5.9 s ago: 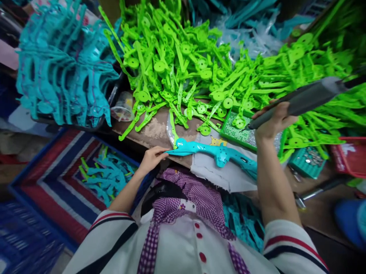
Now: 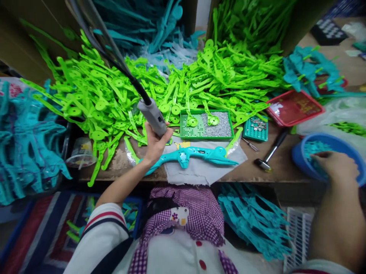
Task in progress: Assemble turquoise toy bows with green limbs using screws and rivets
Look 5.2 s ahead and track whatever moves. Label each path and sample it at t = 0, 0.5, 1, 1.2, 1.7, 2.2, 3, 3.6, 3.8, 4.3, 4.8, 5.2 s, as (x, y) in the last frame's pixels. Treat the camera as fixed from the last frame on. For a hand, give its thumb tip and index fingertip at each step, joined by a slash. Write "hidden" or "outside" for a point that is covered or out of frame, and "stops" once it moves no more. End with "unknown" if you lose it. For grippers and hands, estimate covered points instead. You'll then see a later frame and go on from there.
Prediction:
grey electric screwdriver: (153, 117) (152, 123) (148, 120) (148, 110) (131, 98) stops
turquoise toy bow with green limbs: (184, 156) (184, 156) (184, 156) (184, 156) (183, 159) (184, 160) (185, 158) (189, 154) (189, 156) (184, 163) (184, 165) (188, 174)
small turquoise plastic piece: hidden hidden (267, 143) (226, 150) hidden hidden hidden hidden hidden hidden hidden hidden
left hand: (172, 132)/(160, 125) (173, 138)/(160, 128) (170, 139)/(152, 122) (168, 140)/(141, 122) (202, 150)/(202, 149) (200, 152)/(201, 153) (196, 161)/(201, 154) (221, 167)/(227, 148) (219, 171)/(226, 154) (222, 158)/(215, 158) (226, 167)/(221, 167) (232, 186)/(223, 180)

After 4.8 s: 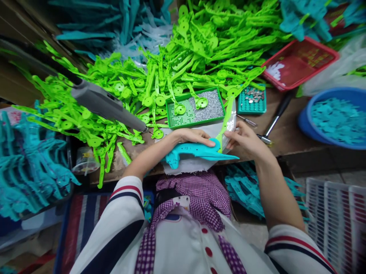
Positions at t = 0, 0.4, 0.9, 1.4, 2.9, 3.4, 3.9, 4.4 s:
turquoise toy bow with green limbs: (174, 156) (172, 164) (174, 172) hidden (172, 156) (172, 157) (178, 156) (177, 154)
small turquoise plastic piece: hidden hidden hidden hidden hidden hidden (220, 129) (189, 144)
left hand: (216, 150)/(213, 151) (215, 170)/(211, 164) (214, 190)/(215, 181) unknown
right hand: (222, 133)/(228, 130) (237, 139)/(232, 128) (218, 182)/(201, 176) (239, 181)/(225, 162) (184, 163)/(182, 161) (227, 109)/(234, 111) (224, 133)/(222, 129) (191, 145)/(191, 147)

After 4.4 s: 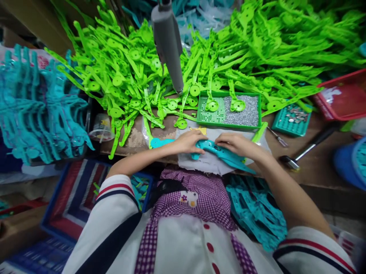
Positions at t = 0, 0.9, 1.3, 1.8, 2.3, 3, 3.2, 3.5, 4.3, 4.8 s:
grey electric screwdriver: (168, 47) (168, 47) (169, 55) (240, 64) (239, 78) (271, 76) (249, 76) (247, 80) (258, 113) (241, 126)
left hand: (203, 153)/(207, 140) (206, 153)/(209, 140) (177, 150)/(178, 140) (175, 151)/(177, 141) (180, 149)/(180, 141) (186, 150)/(186, 137) (184, 154)/(186, 141) (189, 152)/(194, 142) stops
right hand: (217, 144)/(214, 146) (211, 142)/(211, 135) (157, 62)/(156, 62) (224, 67)/(212, 79) (230, 78)/(216, 89) (243, 88)/(218, 96) (242, 81)/(221, 87) (243, 82)/(224, 90) (248, 129)/(220, 122) (230, 137)/(216, 131)

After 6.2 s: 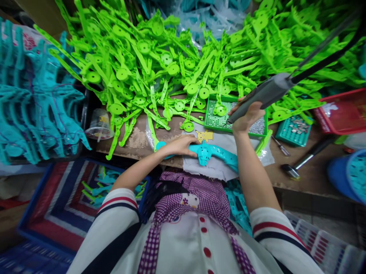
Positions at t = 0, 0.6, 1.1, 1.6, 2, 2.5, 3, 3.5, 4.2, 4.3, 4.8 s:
grey electric screwdriver: (263, 96) (318, 150) (286, 147) (279, 146) (264, 143) (286, 92) (265, 92) (276, 90) outside outside outside
left hand: (197, 157)/(201, 147) (196, 156)/(201, 146) (197, 156)/(200, 146) (197, 157)/(201, 146) (197, 157)/(201, 147) (197, 157)/(201, 147) (197, 157)/(201, 146) (197, 157)/(201, 146) (251, 166)/(243, 158) (249, 166)/(242, 160) (245, 173)/(241, 161)
right hand: (261, 101)/(239, 102) (324, 165)/(264, 142) (286, 159)/(246, 138) (278, 158)/(241, 136) (259, 158)/(236, 143) (284, 95)/(250, 97) (266, 96)/(240, 98) (280, 95)/(247, 96) outside/(333, 143) outside/(356, 146) outside/(340, 152)

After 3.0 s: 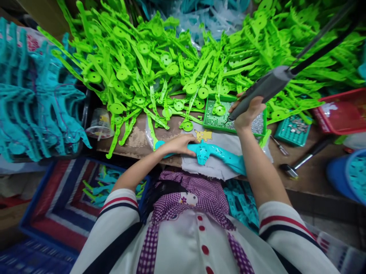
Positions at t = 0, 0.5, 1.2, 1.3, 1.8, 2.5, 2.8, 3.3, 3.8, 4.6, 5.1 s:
grey electric screwdriver: (262, 91) (272, 90) outside outside outside outside outside (333, 173) (319, 170) (270, 75) (222, 83)
left hand: (196, 157)/(199, 146) (196, 157)/(200, 146) (249, 165)/(241, 157) (247, 166)/(241, 160) (243, 172)/(239, 161) (245, 161)/(240, 160) (245, 160)/(242, 160) (245, 161)/(241, 159) (245, 162)/(242, 161) (257, 107)/(251, 88) (240, 115)/(223, 87)
right hand: (262, 96)/(238, 98) (276, 94)/(245, 96) outside/(327, 142) outside/(350, 145) outside/(335, 150) outside/(319, 138) (359, 187)/(292, 151) (320, 182)/(268, 144) (309, 180)/(266, 146) (309, 123)/(289, 106) (261, 141)/(262, 146)

